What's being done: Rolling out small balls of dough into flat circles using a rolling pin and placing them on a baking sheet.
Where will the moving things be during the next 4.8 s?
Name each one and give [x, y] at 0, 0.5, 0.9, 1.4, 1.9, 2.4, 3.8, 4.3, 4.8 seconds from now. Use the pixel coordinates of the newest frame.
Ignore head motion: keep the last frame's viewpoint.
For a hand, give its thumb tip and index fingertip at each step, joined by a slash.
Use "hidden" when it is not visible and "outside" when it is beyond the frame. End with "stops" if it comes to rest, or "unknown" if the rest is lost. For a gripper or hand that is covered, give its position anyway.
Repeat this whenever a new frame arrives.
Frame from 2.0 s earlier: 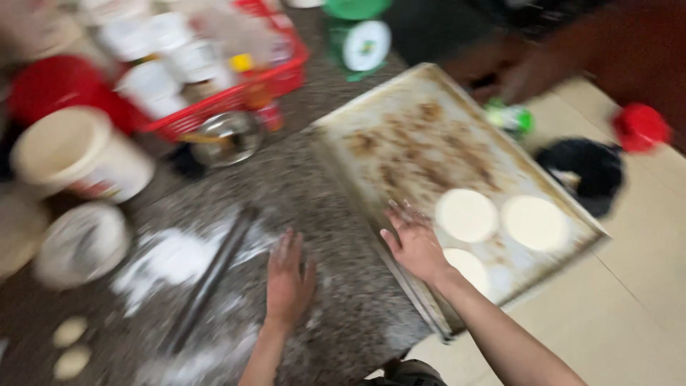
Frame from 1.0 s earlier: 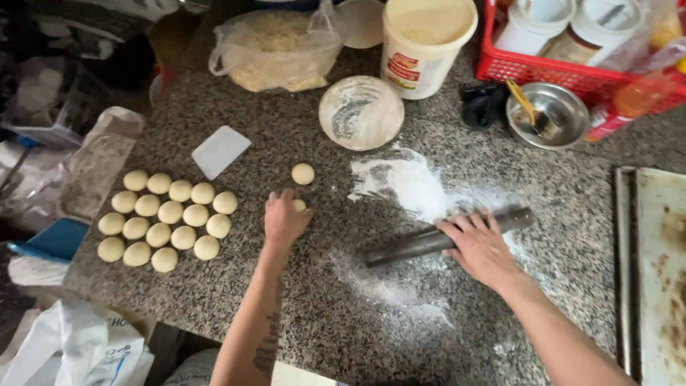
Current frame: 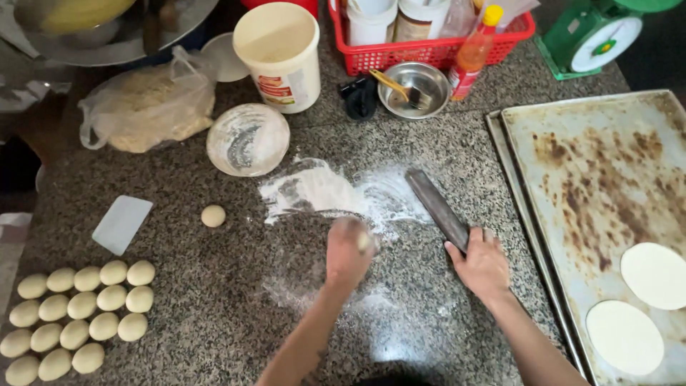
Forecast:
dark rolling pin: [452, 225] [450, 224] [454, 225] [456, 228] [453, 226] [453, 221] [455, 225] [453, 224] [444, 238]
piece of pale dough: [362, 239] [352, 245] [342, 251] [360, 248] hidden hidden [391, 267] [398, 265] [405, 262]
left hand: [372, 239]/[365, 233] [421, 256]/[424, 241] [321, 223]/[347, 234] [348, 223]/[368, 232] [371, 258]/[373, 247] [415, 227]/[401, 205] [387, 263]/[378, 252] [426, 229]/[408, 208] [411, 226]/[396, 202]
right hand: [447, 248]/[469, 241] [446, 246]/[467, 237] [447, 244]/[468, 237] [448, 246]/[470, 239] [448, 247]/[470, 237] [446, 239]/[471, 232] [448, 244]/[471, 236] [448, 244]/[470, 233] [436, 251]/[448, 237]

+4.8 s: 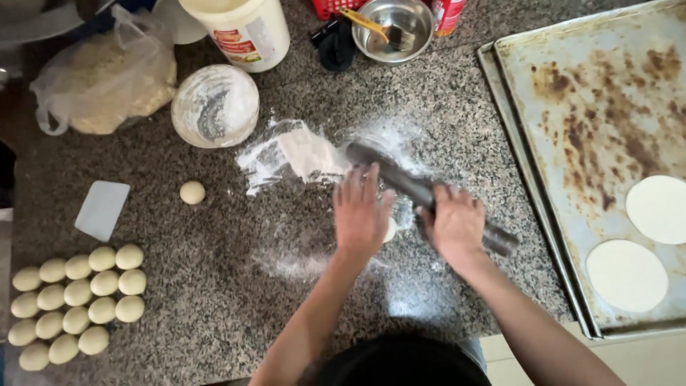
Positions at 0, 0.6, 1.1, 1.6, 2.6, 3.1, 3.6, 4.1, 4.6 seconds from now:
dark rolling pin: [431, 198] [390, 200] [402, 240] [453, 203] [400, 218] [406, 232] [463, 206] [411, 234] [397, 193]
piece of pale dough: [386, 227] [373, 218] [375, 221] [382, 226] [379, 221] [380, 224] [387, 230] [387, 230] [382, 216]
left hand: [391, 189]/[374, 163] [358, 167]/[337, 142] [367, 262]/[372, 232] [389, 220]/[378, 210] [366, 196]/[351, 174] [371, 247]/[366, 217] [389, 218]/[371, 195] [363, 238]/[359, 212] [352, 145]/[339, 118]
right hand: [422, 213]/[436, 196] [370, 168]/[384, 143] [408, 257]/[397, 233] [444, 217]/[456, 192] [382, 202]/[394, 181] [385, 248]/[393, 206] [451, 221]/[465, 195] [413, 247]/[403, 223] [383, 147]/[405, 119]

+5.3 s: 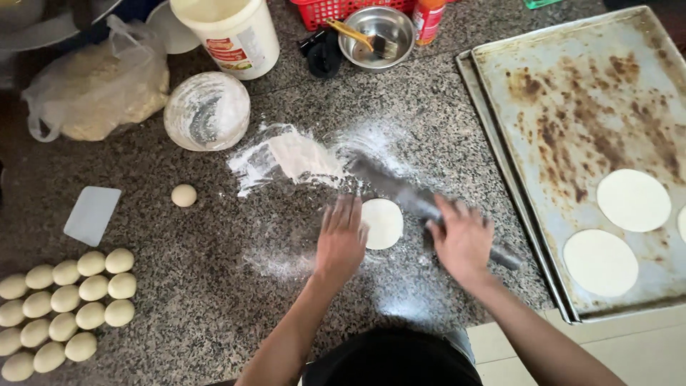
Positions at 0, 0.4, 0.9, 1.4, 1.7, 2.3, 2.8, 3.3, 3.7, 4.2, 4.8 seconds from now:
dark rolling pin: [434, 211] [451, 193] [393, 231] [384, 202] [402, 239] [459, 199] [399, 228] [393, 193] [414, 238] [470, 193] [403, 219]
piece of pale dough: [379, 223] [401, 228] [377, 211] [372, 207] [382, 216] [402, 222] [381, 209] [377, 199] [390, 210] [403, 223] [382, 202]
left hand: [366, 227]/[358, 200] [406, 223]/[404, 219] [358, 236]/[345, 213] [356, 178]/[344, 156] [363, 260]/[370, 229] [401, 216]/[396, 210] [360, 230]/[349, 209] [359, 166]/[349, 143] [360, 249]/[371, 224] [418, 218]/[406, 211] [371, 211]/[357, 194]
right hand: [432, 225]/[437, 201] [440, 207]/[453, 182] [385, 243]/[382, 215] [367, 180]/[385, 150] [406, 259]/[392, 232] [450, 213]/[462, 186] [391, 236]/[392, 205] [378, 171]/[399, 137] [414, 256]/[406, 229] [459, 210]/[474, 185] [393, 220]/[395, 193]

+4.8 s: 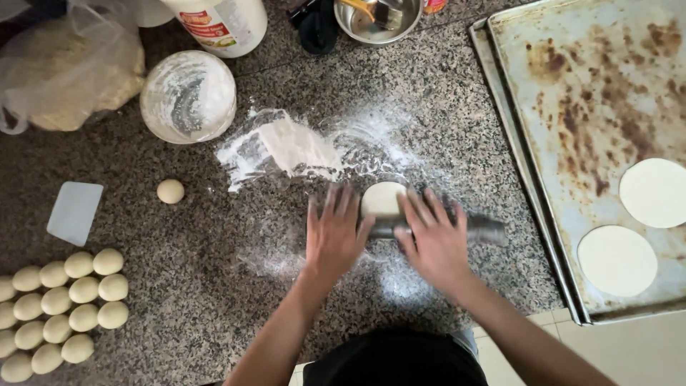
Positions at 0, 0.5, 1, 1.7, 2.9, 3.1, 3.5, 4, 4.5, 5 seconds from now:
dark rolling pin: [407, 227] [403, 227] [472, 203] [409, 243] [473, 210] [488, 205] [436, 221] [407, 190] [428, 245] [490, 209]
piece of pale dough: [385, 208] [385, 213] [395, 212] [390, 214] [394, 214] [398, 220] [396, 220] [392, 210] [402, 213] [408, 231]
left hand: [372, 219]/[357, 197] [371, 229]/[367, 197] [394, 204]/[382, 176] [366, 250]/[356, 222] [385, 208]/[380, 183] [407, 211]/[392, 201] [362, 220]/[362, 196] [367, 136]/[353, 108] [374, 259]/[390, 236] [423, 224]/[411, 214]
right hand: [396, 230]/[399, 198] [389, 235]/[405, 194] [462, 220]/[477, 190] [408, 257]/[401, 230] [462, 226]/[477, 198] [474, 222]/[492, 194] [429, 234]/[428, 208] [401, 146]/[422, 112] [430, 262]/[420, 232] [477, 227]/[496, 198]

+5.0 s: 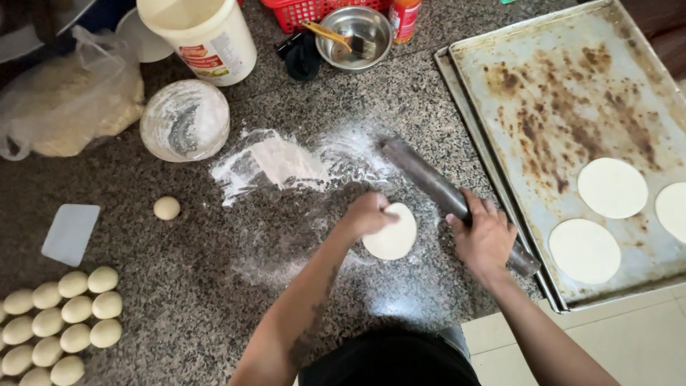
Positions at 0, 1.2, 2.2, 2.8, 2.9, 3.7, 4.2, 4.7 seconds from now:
dark rolling pin: [459, 205] [383, 226] [459, 203] [400, 220] [390, 238] [383, 210] [407, 235] [457, 199]
piece of pale dough: [389, 232] [364, 212] [375, 220] [366, 214] [368, 213] [367, 213] [373, 216] [385, 227]
left hand: [401, 222]/[391, 216] [351, 225]/[347, 204] [371, 204]/[363, 189] [339, 226]/[337, 200] [352, 243]/[344, 219] [358, 181]/[338, 152] [352, 238]/[352, 214] [403, 218]/[393, 214]
right hand: [450, 222]/[463, 195] [379, 222]/[384, 193] [449, 220]/[463, 193] [398, 235]/[392, 211] [389, 253]/[381, 229] [369, 182]/[382, 154] [409, 251]/[401, 227] [448, 218]/[463, 192]

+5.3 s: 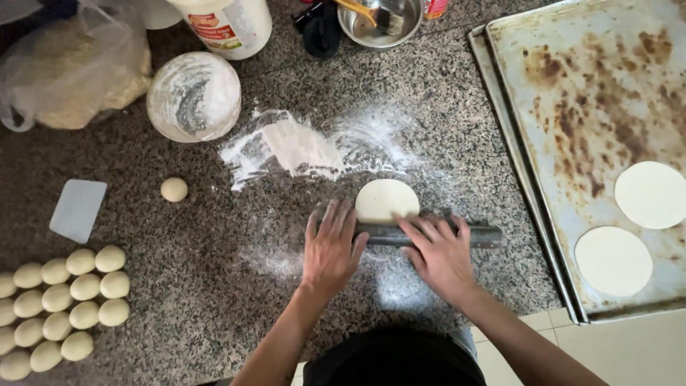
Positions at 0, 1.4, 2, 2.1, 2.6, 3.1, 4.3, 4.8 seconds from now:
dark rolling pin: [405, 235] [401, 208] [479, 200] [486, 197] [435, 202] [406, 196] [477, 203] [464, 197]
left hand: [367, 235]/[354, 212] [374, 192]/[363, 163] [388, 193]/[379, 169] [396, 191]/[377, 183] [354, 212]/[355, 182] [372, 150]/[351, 119] [393, 202]/[387, 172] [374, 227]/[363, 208]
right hand: [399, 247]/[397, 221] [382, 190]/[402, 156] [470, 219]/[488, 193] [475, 214]/[493, 189] [429, 213]/[435, 191] [401, 155]/[416, 128] [467, 219]/[483, 192] [454, 209]/[466, 186]

